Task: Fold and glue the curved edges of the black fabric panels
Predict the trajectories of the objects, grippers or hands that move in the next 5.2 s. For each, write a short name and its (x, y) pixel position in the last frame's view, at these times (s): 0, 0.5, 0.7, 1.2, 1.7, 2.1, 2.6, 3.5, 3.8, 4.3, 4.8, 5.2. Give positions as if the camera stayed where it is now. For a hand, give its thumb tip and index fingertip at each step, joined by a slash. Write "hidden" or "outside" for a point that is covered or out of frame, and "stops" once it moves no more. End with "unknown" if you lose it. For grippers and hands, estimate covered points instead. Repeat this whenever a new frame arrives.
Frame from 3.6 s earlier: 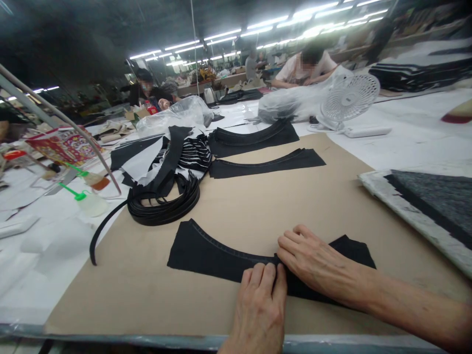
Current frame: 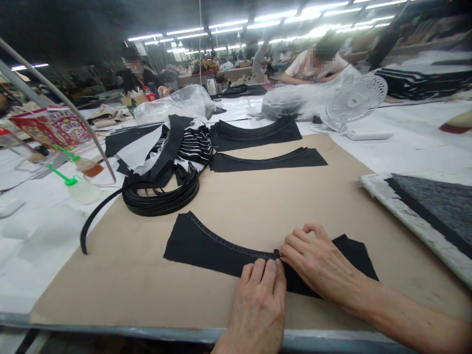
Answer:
black curved fabric panel: (285, 271) (285, 271) (285, 271) (284, 271) (273, 274) (277, 274) (281, 278) (280, 279) (277, 277) (273, 270) stops
left hand: (275, 283)/(282, 261) (275, 284)/(282, 260) (274, 284)/(282, 260) (274, 284)/(283, 262) (261, 258)/(271, 265) (268, 255)/(274, 263) (266, 258)/(274, 264) (269, 256)/(274, 264) (264, 255)/(272, 262) (261, 237)/(267, 247) (267, 257)/(273, 263) (264, 249)/(270, 257)
right hand: (286, 250)/(289, 263) (289, 251)/(288, 263) (288, 249)/(289, 262) (288, 253)/(287, 268) (298, 278)/(278, 268) (295, 278)/(280, 272) (293, 278)/(283, 276) (291, 276)/(284, 277) (291, 276)/(283, 275) (292, 277)/(281, 273) stops

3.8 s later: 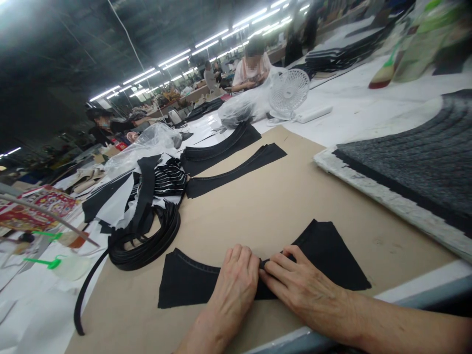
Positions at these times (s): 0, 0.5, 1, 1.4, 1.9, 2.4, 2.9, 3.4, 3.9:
left hand: (246, 268)/(256, 271) (238, 252)/(245, 259) (249, 268)/(256, 272) (244, 262)/(253, 267) (235, 252)/(242, 258) (255, 306)/(263, 280) (255, 308)/(261, 282) (253, 306)/(259, 281) (254, 301)/(254, 277)
right hand: (272, 280)/(266, 282) (273, 281)/(263, 280) (271, 280)/(264, 280) (271, 282)/(262, 280) (274, 280)/(261, 279) (265, 263)/(259, 260) (257, 257)/(259, 264) (257, 264)/(251, 267) (269, 269)/(259, 273)

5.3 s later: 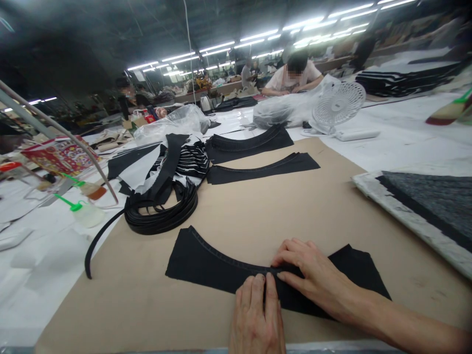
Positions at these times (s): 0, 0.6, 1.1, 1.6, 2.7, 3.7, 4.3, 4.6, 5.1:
black curved fabric panel: (282, 290) (281, 292) (282, 295) (282, 294) (286, 298) (287, 300) (285, 299) (286, 303) (287, 308)
left hand: (268, 300)/(270, 276) (268, 299)/(270, 275) (268, 300)/(270, 275) (268, 300)/(270, 276) (265, 304)/(273, 277) (266, 303)/(274, 277) (267, 303)/(273, 278) (267, 296)/(274, 275) (268, 287)/(278, 292)
right hand: (282, 270)/(275, 273) (281, 271)/(275, 279) (285, 280)/(275, 285) (289, 279)/(272, 284) (288, 277)/(283, 279) (298, 285)/(279, 277) (296, 290)/(279, 283) (295, 291)/(286, 285) (292, 287)/(296, 303)

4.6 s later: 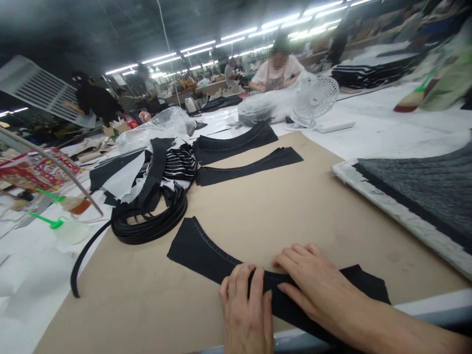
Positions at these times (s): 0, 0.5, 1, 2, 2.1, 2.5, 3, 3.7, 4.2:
black curved fabric panel: (277, 293) (277, 298) (274, 306) (278, 304) (279, 303) (279, 306) (281, 308) (281, 302) (280, 300)
left hand: (259, 289)/(264, 268) (259, 280)/(268, 284) (261, 289)/(269, 292) (260, 288)/(266, 290) (259, 288)/(265, 289) (266, 288)/(275, 297) (270, 287)/(279, 298) (266, 287)/(272, 295) (264, 287)/(270, 295)
right hand: (285, 280)/(276, 276) (280, 277)/(285, 292) (270, 281)/(274, 294) (276, 276)/(288, 293) (276, 276)/(291, 293) (276, 286)/(286, 296) (282, 284)/(293, 299) (281, 278)/(295, 294) (293, 287)/(286, 287)

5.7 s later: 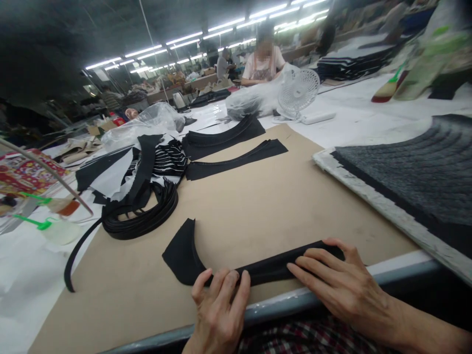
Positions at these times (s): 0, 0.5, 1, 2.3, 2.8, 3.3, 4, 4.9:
black curved fabric panel: (260, 272) (258, 275) (256, 278) (253, 277) (264, 283) (252, 271) (254, 269) (250, 270)
left hand: (237, 287)/(250, 275) (237, 312)/(253, 292) (234, 313)/(252, 293) (228, 302)/(244, 284) (215, 276)/(225, 260) (180, 246)/(189, 237) (229, 277)/(242, 261) (221, 279)/(232, 253)
right hand: (312, 277)/(291, 269) (318, 286)/(296, 275) (319, 288)/(297, 280) (313, 278)/(300, 283) (300, 255)/(301, 259) (292, 233)/(291, 236) (293, 260)/(268, 258) (294, 266)/(266, 257)

